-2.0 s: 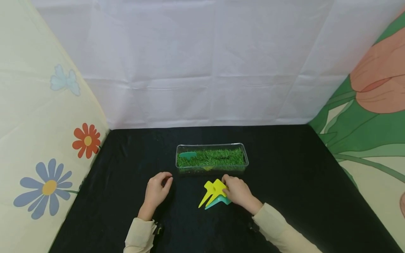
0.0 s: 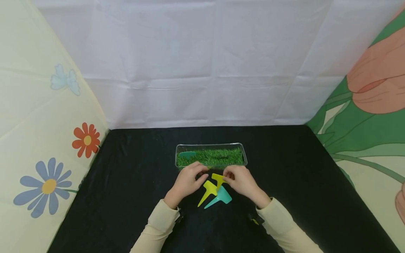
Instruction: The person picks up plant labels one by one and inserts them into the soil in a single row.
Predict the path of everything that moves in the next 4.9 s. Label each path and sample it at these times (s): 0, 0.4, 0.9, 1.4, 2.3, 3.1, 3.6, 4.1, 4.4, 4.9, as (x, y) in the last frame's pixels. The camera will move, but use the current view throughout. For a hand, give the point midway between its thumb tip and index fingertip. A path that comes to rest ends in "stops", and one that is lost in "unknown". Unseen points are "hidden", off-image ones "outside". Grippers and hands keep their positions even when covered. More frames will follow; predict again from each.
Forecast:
yellow plant label: (219, 179) (218, 179) (217, 179) (217, 176) (210, 155) (203, 148) (201, 151) stops
left hand: (217, 174) (221, 174) (224, 175) (221, 173) (213, 153) (206, 146) (205, 148) stops
right hand: (232, 179) (231, 179) (229, 178) (230, 176) (240, 183) stops

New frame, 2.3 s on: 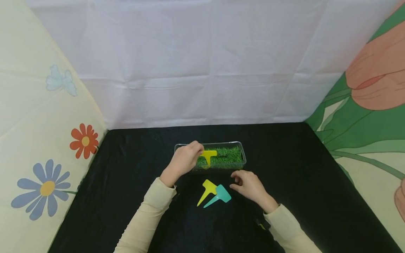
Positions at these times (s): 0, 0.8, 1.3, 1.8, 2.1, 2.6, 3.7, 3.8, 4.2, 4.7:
yellow plant label: (208, 155) (201, 147) (199, 150) stops
left hand: (211, 152) (205, 145) (204, 147) (204, 148) (203, 148) (203, 149) (201, 148) (201, 148) (203, 150) (206, 150)

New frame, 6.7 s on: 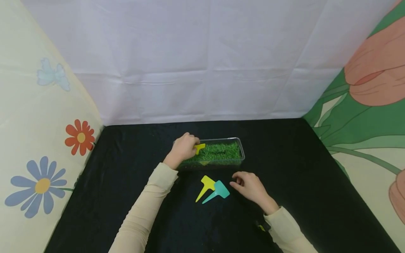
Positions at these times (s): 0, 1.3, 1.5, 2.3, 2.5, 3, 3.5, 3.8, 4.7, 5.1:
teal plant label: (219, 190) (219, 190) (219, 190) (219, 191) (219, 190) (219, 190) (219, 190) (220, 189) (217, 182) (218, 179)
left hand: (206, 145) (190, 162) (183, 168) (175, 180) (176, 181) (178, 182) (179, 183) (181, 183) (185, 181) (196, 177)
right hand: (239, 181) (239, 181) (239, 182) (235, 192) (235, 193) (234, 193) (236, 194) (236, 192) (233, 185) (235, 181)

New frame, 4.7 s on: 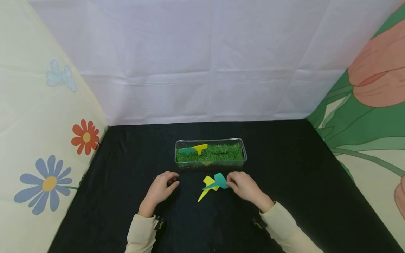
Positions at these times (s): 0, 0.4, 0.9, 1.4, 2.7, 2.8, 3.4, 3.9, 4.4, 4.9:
teal plant label: (219, 182) (220, 179) (220, 178) (220, 179) (218, 174) (218, 172) (219, 161) (218, 151) (214, 149) (212, 148)
left hand: (187, 181) (199, 177) (221, 173) (227, 174) (207, 171) (201, 171) (177, 166) (173, 168) stops
right hand: (235, 185) (237, 182) (236, 181) (235, 181) (230, 172) (229, 171) (231, 160) (231, 150) (225, 145) (222, 145)

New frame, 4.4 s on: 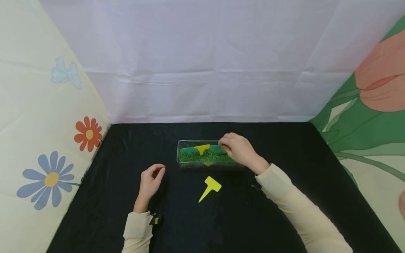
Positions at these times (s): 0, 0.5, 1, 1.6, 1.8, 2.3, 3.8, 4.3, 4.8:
left hand: (172, 168) (172, 169) (172, 170) (173, 171) (173, 171) (173, 171) (174, 172) (176, 172) (180, 174)
right hand: (228, 147) (224, 146) (224, 146) (223, 147) (223, 147) (223, 146) (224, 148) (229, 148) (238, 151)

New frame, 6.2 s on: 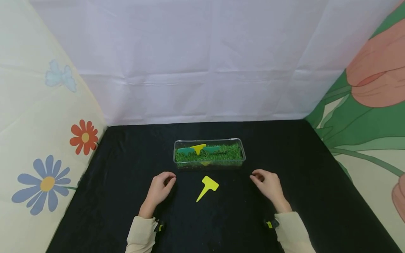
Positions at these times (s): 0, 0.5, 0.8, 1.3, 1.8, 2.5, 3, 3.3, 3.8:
left hand: (184, 179) (197, 181) (206, 181) (214, 178) (215, 180) stops

